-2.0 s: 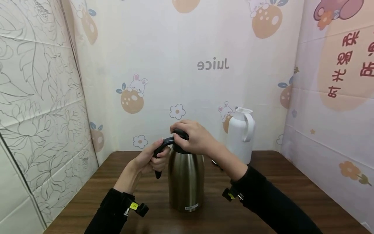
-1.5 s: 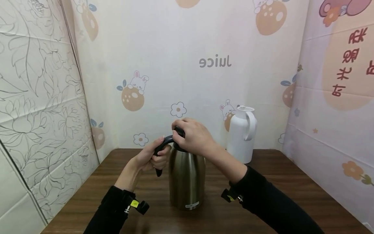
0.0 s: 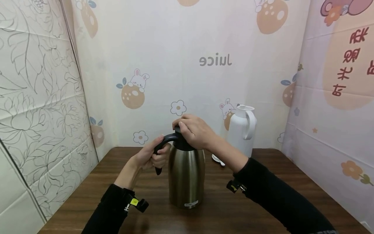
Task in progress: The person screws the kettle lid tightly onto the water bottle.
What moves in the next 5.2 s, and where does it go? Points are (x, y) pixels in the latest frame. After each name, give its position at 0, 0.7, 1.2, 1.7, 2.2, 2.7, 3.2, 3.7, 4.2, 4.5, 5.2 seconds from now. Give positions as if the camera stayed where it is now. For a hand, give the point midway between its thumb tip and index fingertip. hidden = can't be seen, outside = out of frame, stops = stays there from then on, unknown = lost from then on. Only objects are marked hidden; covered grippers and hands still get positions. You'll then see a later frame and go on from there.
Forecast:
right hand: (181, 126) (181, 127) (177, 129) (179, 132) (177, 134) (175, 133) (176, 132) (176, 131) (175, 129) (180, 128) (186, 134)

